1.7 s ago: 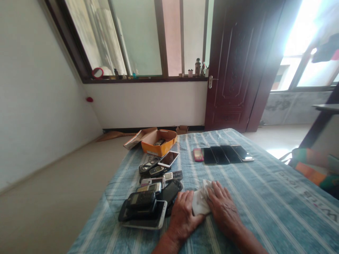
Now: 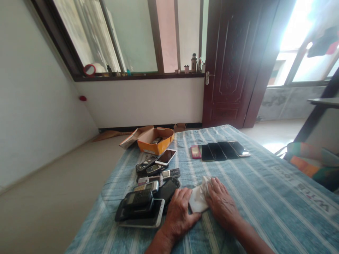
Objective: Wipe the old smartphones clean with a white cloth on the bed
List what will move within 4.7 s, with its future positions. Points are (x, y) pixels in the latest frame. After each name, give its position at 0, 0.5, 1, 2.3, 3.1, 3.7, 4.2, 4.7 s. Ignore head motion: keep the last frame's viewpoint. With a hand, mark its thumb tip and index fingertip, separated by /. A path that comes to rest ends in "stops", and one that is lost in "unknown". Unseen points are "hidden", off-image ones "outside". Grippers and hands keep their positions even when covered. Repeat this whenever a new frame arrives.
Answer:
white cloth: (206, 187) (195, 198) (201, 196) (202, 185) (207, 178) (199, 187) (195, 193) (207, 181)
left hand: (196, 214)/(195, 195) (195, 213)/(196, 193) (197, 214)/(196, 191) (197, 209)/(192, 186) (195, 210)/(194, 187) stops
right hand: (210, 198)/(206, 185) (205, 211)/(195, 194) (213, 207)/(202, 191) (204, 195)/(201, 184) (209, 182)/(208, 178) (200, 191)/(199, 182) (202, 202)/(198, 189) (209, 190)/(207, 180)

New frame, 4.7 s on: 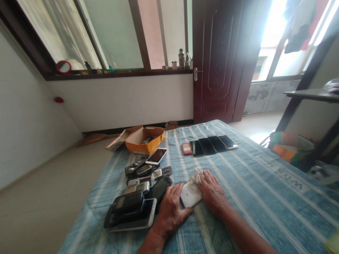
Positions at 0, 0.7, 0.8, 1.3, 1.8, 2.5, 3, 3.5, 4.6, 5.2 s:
white smartphone: (196, 191) (199, 188) (200, 188) (198, 190) (200, 188) (197, 184) stops
white cloth: (198, 177) (189, 190) (190, 190) (209, 174) (187, 192) (193, 182) (191, 185) (188, 185) (190, 185) (211, 170)
left hand: (188, 207)/(187, 185) (188, 205)/(186, 185) (188, 206)/(186, 185) (190, 208)/(187, 188) (194, 202)/(190, 199) (190, 192)/(187, 199) (189, 191)/(188, 202) (188, 186)/(189, 197) (188, 186)/(189, 197) (188, 185)/(187, 199)
right hand: (200, 185)/(198, 176) (194, 201)/(189, 187) (195, 202)/(190, 186) (214, 178)/(209, 170) (194, 199)/(185, 193) (200, 187)/(194, 183) (195, 189)/(194, 189) (190, 189)/(191, 188) (193, 187)/(190, 183) (212, 172)/(210, 169)

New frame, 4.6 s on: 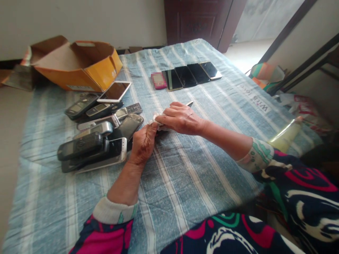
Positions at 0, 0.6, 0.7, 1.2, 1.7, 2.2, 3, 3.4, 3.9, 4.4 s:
white smartphone: (173, 119) (170, 119) (170, 119) (166, 120) (170, 123) (179, 127) (182, 133) (178, 137) (182, 133) (179, 134)
white cloth: (158, 121) (183, 103) (182, 102) (182, 102) (175, 100) (191, 113) (189, 121) (180, 128) (189, 122) hidden
left hand: (155, 122)/(158, 134) (154, 122)/(156, 136) (153, 122)/(155, 136) (148, 123)/(155, 135) (157, 128)/(165, 129) (172, 136)/(180, 135) (176, 142)/(182, 140) (175, 142)/(182, 142) (177, 143)/(184, 139) (175, 141)/(182, 139)
right hand: (161, 123)/(159, 120) (185, 105)/(183, 103) (184, 103)/(182, 101) (182, 100)/(180, 100) (171, 97)/(172, 99) (194, 111)/(189, 111) (193, 122)/(189, 119) (192, 128)/(182, 122) (195, 121)/(186, 119) unknown

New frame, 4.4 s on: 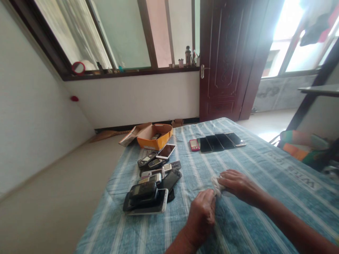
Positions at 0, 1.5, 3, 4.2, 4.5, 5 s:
white smartphone: (216, 192) (207, 198) (211, 192) (210, 190) (207, 192) (210, 189)
white cloth: hidden (211, 190) (192, 199) (199, 192) (214, 182) (197, 193)
left hand: (213, 198)/(219, 198) (204, 202)/(206, 196) (198, 204)/(200, 209) (198, 201)/(203, 198) (198, 202)/(202, 196) (198, 202)/(202, 196)

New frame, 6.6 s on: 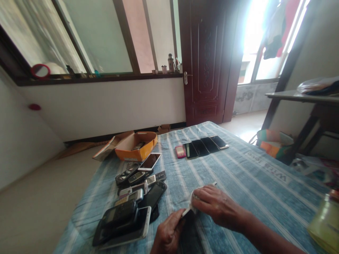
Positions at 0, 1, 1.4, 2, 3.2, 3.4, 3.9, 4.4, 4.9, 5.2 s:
white smartphone: (196, 205) (195, 207) (196, 207) (198, 199) (201, 195) (201, 195) (201, 195) (200, 196) stops
white cloth: (194, 200) (198, 195) (205, 189) (180, 210) hidden hidden (200, 208) (196, 200) (191, 199) (190, 196)
left hand: (185, 221)/(190, 211) (185, 221)/(189, 212) (186, 220)/(190, 212) (183, 221)/(186, 221) (196, 202)/(199, 199) (195, 202)/(198, 203) (192, 204)/(196, 201) (193, 203)/(197, 197) (192, 208)/(190, 189) (191, 208)/(188, 189)
right hand: (198, 208)/(196, 210) (203, 204)/(199, 204) (212, 194)/(204, 193) (181, 223)/(175, 222) (199, 201)/(190, 201) (199, 202)/(188, 198) (204, 208)/(188, 199) (198, 201)/(190, 198) (195, 204)/(191, 204) (192, 205)/(192, 208)

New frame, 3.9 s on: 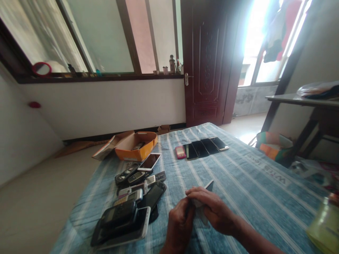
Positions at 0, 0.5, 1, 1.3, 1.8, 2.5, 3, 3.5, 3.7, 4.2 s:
white cloth: (200, 209) (196, 201) (191, 200) (190, 197) (195, 203) (206, 199) (201, 203) (216, 188) (215, 188) (207, 197)
left hand: (192, 205)/(196, 202) (193, 204)/(196, 198) (192, 209)/(190, 190) (191, 209)/(188, 190) (193, 207)/(194, 192) (193, 208)/(196, 194) (192, 207)/(195, 194) (192, 207)/(196, 198) (193, 207)/(197, 199) (193, 207)/(198, 201)
right hand: (204, 209)/(188, 199) (198, 202)/(190, 199) (194, 205)/(190, 205) (192, 206)/(191, 209) (194, 205)/(197, 208) (203, 196)/(202, 199) (200, 197)/(198, 201) (214, 185)/(210, 186) (214, 185)/(209, 186) (205, 193)/(202, 195)

